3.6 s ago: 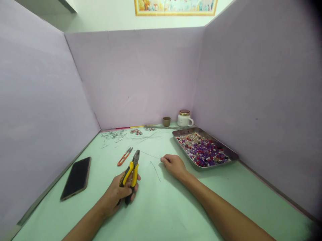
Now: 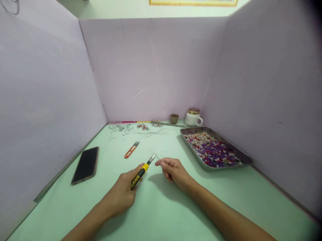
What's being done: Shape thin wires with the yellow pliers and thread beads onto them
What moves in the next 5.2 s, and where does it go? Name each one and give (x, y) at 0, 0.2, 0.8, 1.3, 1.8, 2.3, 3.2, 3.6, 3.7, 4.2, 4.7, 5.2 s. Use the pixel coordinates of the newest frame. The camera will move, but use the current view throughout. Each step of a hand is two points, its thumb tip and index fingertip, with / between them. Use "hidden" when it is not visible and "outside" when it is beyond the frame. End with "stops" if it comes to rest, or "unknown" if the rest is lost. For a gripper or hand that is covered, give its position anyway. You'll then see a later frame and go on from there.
left hand: (132, 192)/(147, 175) (135, 203)/(149, 191) (129, 188)/(143, 166) (137, 200)/(148, 187) (133, 198)/(146, 188) (133, 192)/(146, 171) (127, 188)/(142, 163) (130, 191)/(143, 165) stops
right hand: (160, 162)/(156, 166) (161, 162)/(157, 166) (159, 163)/(155, 166) (160, 163)/(155, 166) (166, 163)/(159, 161) (169, 163)/(161, 161) (164, 164)/(159, 162) (163, 166)/(159, 169) stops

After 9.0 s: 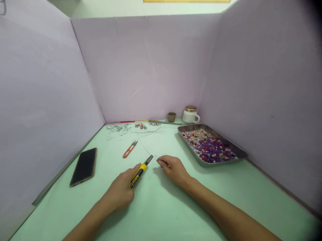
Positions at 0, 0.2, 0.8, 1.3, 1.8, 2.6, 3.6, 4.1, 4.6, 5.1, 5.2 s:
yellow and black pliers: (140, 171) (139, 173) (141, 170) (140, 176) (139, 168) (138, 172) (139, 174) (138, 166) (137, 173) (146, 187) (146, 188)
long thin wire: (151, 155) (153, 154) (153, 153) (157, 154) (153, 153) (153, 153) (155, 153) (154, 155) (156, 156) (162, 163) (162, 164)
left hand: (131, 189)/(144, 171) (136, 196)/(145, 185) (126, 188)/(141, 162) (133, 199)/(145, 183) (127, 186)/(141, 163) (134, 195)/(143, 183) (135, 195)/(146, 181) (133, 186)/(141, 173) (132, 194)/(141, 183) (133, 211)/(148, 203) (132, 212)/(149, 203)
right hand: (161, 161)/(157, 163) (161, 159)/(158, 162) (160, 161)/(159, 166) (161, 158)/(159, 165) (162, 158)/(161, 166) (161, 159)/(159, 166) (162, 158)/(159, 165) (160, 162)/(158, 168) (163, 155)/(162, 160) (157, 163)/(159, 165) (158, 161)/(161, 164)

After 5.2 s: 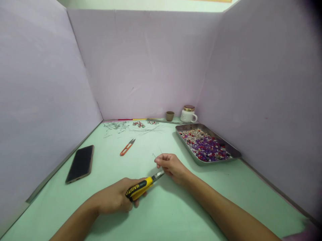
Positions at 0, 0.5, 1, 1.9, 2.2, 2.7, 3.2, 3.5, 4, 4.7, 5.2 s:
yellow and black pliers: (143, 185) (128, 167) (131, 167) (133, 167) (133, 167) (133, 167) (132, 167) (133, 167) (133, 167) (132, 167) (132, 164)
long thin wire: (159, 162) (154, 156) (161, 155) (159, 157) stops
left hand: (129, 210)/(146, 201) (124, 185)/(137, 167) (126, 184)/(140, 164) (130, 185)/(141, 166) (131, 185)/(141, 167) (131, 185)/(142, 168) (131, 185)/(142, 166) (130, 185)/(142, 166) (131, 185)/(142, 167) (132, 183)/(141, 171) (129, 181)/(138, 168)

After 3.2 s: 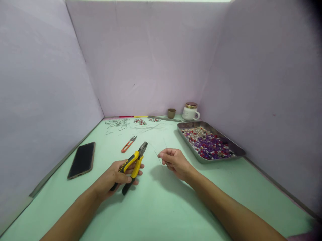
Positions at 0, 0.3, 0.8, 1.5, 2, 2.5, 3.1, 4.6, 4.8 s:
yellow and black pliers: (133, 163) (133, 164) (134, 164) (133, 163) (133, 161) (108, 149) (134, 163) (112, 149) (127, 157)
long thin wire: (160, 154) (160, 155) (158, 154) (158, 155) (159, 156) (163, 153) (161, 153) (163, 147) (166, 144)
left hand: (132, 181)/(143, 163) (131, 182)/(143, 163) (132, 181)/(143, 164) (133, 180)/(142, 168) (130, 177)/(139, 164) (116, 164)/(120, 151) (127, 184)/(140, 166) (117, 159)/(117, 147) (131, 168)/(132, 155)
right hand: (159, 155)/(161, 157) (158, 156)/(160, 157) (158, 156)/(160, 159) (158, 156)/(160, 159) (158, 158)/(161, 160) (161, 156)/(163, 159) (160, 157)/(160, 161) (163, 149)/(164, 152) (167, 146)/(167, 147)

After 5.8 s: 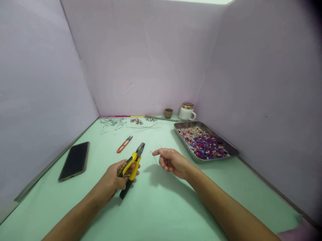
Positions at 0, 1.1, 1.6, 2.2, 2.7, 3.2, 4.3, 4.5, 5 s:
yellow and black pliers: (132, 165) (136, 170) (136, 169) (136, 171) (113, 151) (130, 163) (127, 158) (129, 160) (128, 165)
long thin wire: (157, 152) (160, 153) (160, 153) (160, 153) (160, 147) (167, 142) (164, 148) (162, 150) (155, 151)
left hand: (131, 182)/(136, 168) (130, 189)/(138, 176) (128, 189)/(136, 176) (128, 191)/(138, 180) (113, 167)/(118, 151) (124, 184)/(136, 165) (129, 168)/(127, 165) (131, 170)/(130, 165) (124, 185)/(134, 166)
right hand: (159, 151)/(154, 155) (156, 159)/(152, 164) (157, 158)/(154, 164) (156, 160)/(153, 166) (160, 151)/(157, 159) (170, 140)/(167, 143) (158, 155)/(161, 155) (156, 162)/(157, 164) (157, 154)/(158, 158)

